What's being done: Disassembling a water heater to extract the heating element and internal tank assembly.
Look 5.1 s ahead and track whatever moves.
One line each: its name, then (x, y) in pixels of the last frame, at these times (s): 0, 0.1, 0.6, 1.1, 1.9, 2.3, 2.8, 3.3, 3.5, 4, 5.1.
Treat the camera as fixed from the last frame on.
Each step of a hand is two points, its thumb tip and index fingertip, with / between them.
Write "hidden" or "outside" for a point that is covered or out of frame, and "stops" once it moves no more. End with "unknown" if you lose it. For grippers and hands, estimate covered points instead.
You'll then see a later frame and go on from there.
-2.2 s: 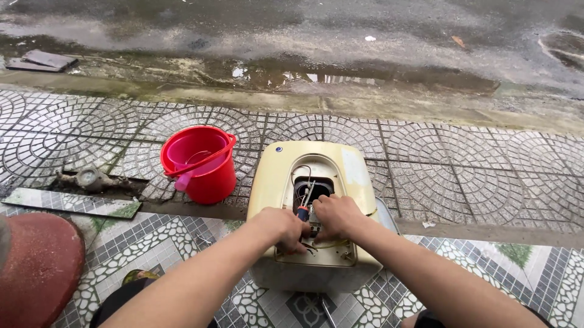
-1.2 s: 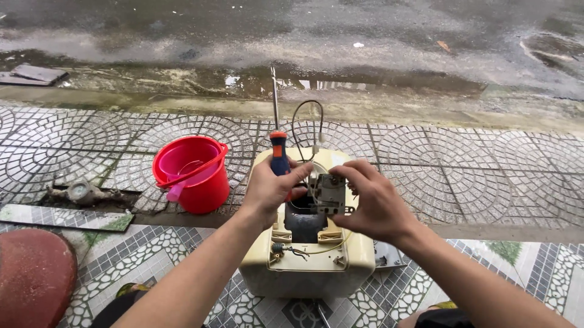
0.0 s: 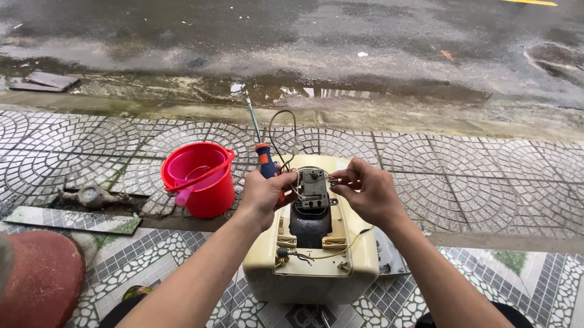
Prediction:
blue and orange screwdriver: (264, 151) (265, 151) (263, 150) (303, 165) (297, 176) (298, 180) (296, 190) (298, 202) (298, 209) (298, 207) (308, 187)
gray thermostat with wires: (312, 189) (313, 188) (318, 175) (350, 181) (352, 191) (354, 191) (347, 211) (340, 226) (335, 231) (329, 220) (356, 194)
left hand: (297, 174)/(280, 169) (298, 175)/(281, 170) (299, 168)/(285, 167) (297, 201)/(290, 185) (274, 192)/(280, 178) (291, 201)/(285, 185) (292, 205)/(285, 194) (290, 214)/(288, 203) (291, 215)/(286, 209) (291, 212)/(287, 213) (296, 197)/(296, 185)
right hand: (334, 188)/(352, 185) (336, 188)/(357, 189) (353, 167)/(343, 172) (365, 160)/(359, 165) (352, 168)/(351, 168) (347, 173)/(348, 167) (343, 192)/(345, 184) (338, 211)/(339, 204) (336, 218)/(338, 212) (331, 210)/(333, 205) (357, 192)/(352, 178)

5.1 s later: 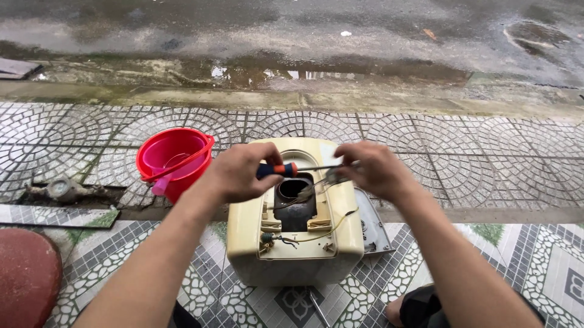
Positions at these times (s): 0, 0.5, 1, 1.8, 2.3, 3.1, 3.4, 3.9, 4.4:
blue and orange screwdriver: (288, 169) (274, 181) (279, 197) (260, 196) (230, 197) (244, 221) (263, 219) (299, 233) (298, 216)
gray thermostat with wires: (339, 175) (409, 190) (375, 245) hidden hidden hidden hidden hidden hidden
left hand: (277, 181)/(275, 168) (261, 193)/(259, 178) (267, 199)/(264, 193) (249, 200)/(246, 191) (218, 200)/(216, 195) (229, 224)/(231, 219) (247, 225)/(251, 219) (286, 248)/(286, 238) (277, 228)/(286, 218)
right hand: (339, 173)/(335, 158) (404, 182)/(410, 175) (369, 234)/(374, 234) (357, 161)/(357, 145) (293, 249)/(304, 234) (297, 256)/(313, 248) (288, 233)/(307, 240) (316, 271)/(319, 253) (332, 245)/(317, 234)

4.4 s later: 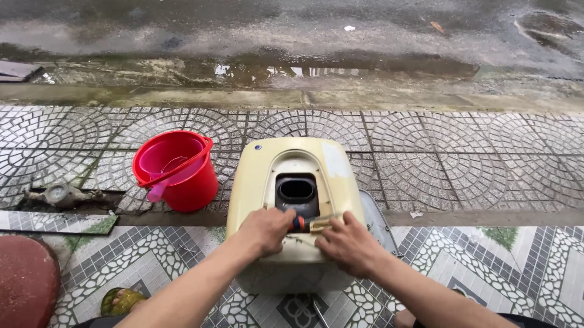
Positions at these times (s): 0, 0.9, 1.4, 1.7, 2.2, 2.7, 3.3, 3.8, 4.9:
cream water heater: (297, 213) (296, 184) (294, 172) (294, 167) (297, 171) (295, 173) (298, 183) (294, 175) (285, 150)
blue and orange screwdriver: (300, 223) (284, 123) (192, 159) (223, 250) (215, 251) (219, 297) hidden hidden (200, 269)
white power cord: hidden hidden hidden (243, 235) (248, 241) (260, 265) (278, 277) (271, 272) (231, 233)
left hand: (277, 236)/(287, 225) (270, 130)/(274, 124) (207, 155)/(199, 156) (229, 252)/(223, 244) (261, 248)/(238, 247) (260, 284)/(250, 294) (276, 262)/(265, 259) (269, 246)/(261, 264) (233, 239)/(232, 247)
right hand: (336, 253)/(321, 242) (320, 200)/(356, 151) (305, 174)/(347, 136) (303, 169)/(346, 131) (304, 176)/(349, 137) (307, 178)/(350, 139) (312, 184)/(356, 142) (302, 167)/(349, 135) (298, 167)/(333, 135)

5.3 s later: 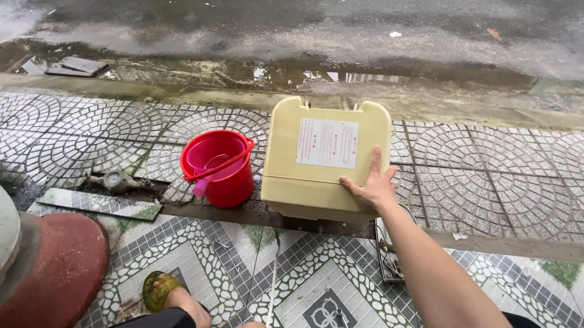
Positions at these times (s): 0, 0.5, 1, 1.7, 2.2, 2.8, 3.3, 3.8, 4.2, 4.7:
cream water heater: (326, 160) (326, 166) (325, 175) (328, 203) (331, 223) stops
blue and orange screwdriver: (219, 243) (201, 215) (262, 165) (265, 179) (281, 228) (285, 239) (279, 234) (279, 235) (285, 243) (291, 237)
white power cord: (273, 290) (273, 327) stops
left hand: (265, 320)/(261, 316) (236, 206)/(229, 202) (287, 151)/(262, 145) (294, 190)/(273, 179) (294, 269)/(270, 235) (294, 284)/(274, 248) (274, 277)/(265, 239) (283, 276)/(264, 240) (297, 272)/(272, 243) (298, 272)/(280, 250)
right hand: (340, 180)/(379, 150) (341, 191)/(382, 157) (369, 147)/(390, 146) (366, 202)/(384, 166) (374, 267)/(387, 204) (377, 281)/(385, 209) (361, 292)/(380, 224) (352, 281)/(384, 233) (364, 278)/(384, 228) (365, 277)/(384, 225)

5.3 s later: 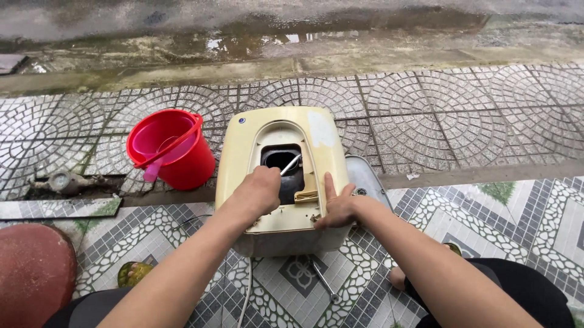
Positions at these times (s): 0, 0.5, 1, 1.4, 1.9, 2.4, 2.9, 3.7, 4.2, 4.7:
blue and orange screwdriver: (281, 173) (293, 162) (282, 180) stops
metal socket wrench: (324, 281) (324, 281) (324, 281) hidden hidden hidden (277, 207) (280, 173) (293, 148) (281, 133)
left hand: (271, 195)/(270, 191) (297, 192)/(310, 179) (310, 269)/(314, 278) (320, 288)/(323, 285) (319, 293)/(322, 285) unknown
right hand: (314, 228)/(332, 175) (311, 231)/(331, 177) (317, 230)/(327, 170) (321, 231)/(327, 169) (316, 230)/(325, 168) (315, 238)/(326, 172) (293, 227)/(273, 180) (307, 174)/(324, 176) (335, 140)/(331, 130) (337, 130)/(320, 122)

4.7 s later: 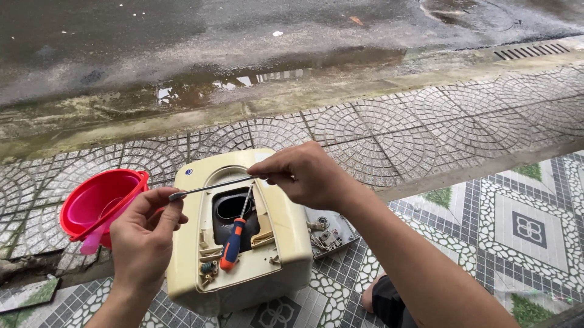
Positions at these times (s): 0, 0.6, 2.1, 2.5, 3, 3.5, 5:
metal socket wrench: (217, 186) (229, 219) (225, 198) (179, 213) (222, 196) (230, 199) (201, 257)
left hand: (181, 203)/(179, 192) (220, 233)/(232, 216) (215, 197)/(216, 196) (184, 158)/(197, 182) (213, 181)/(212, 205) (233, 206)/(240, 216) (203, 277)/(197, 268)
right hand: (269, 176)/(250, 172) (236, 212)/(220, 207) (246, 196)/(245, 198) (248, 252)/(240, 235) (233, 211)/(231, 195) (236, 235)/(221, 214) (304, 221)/(319, 210)

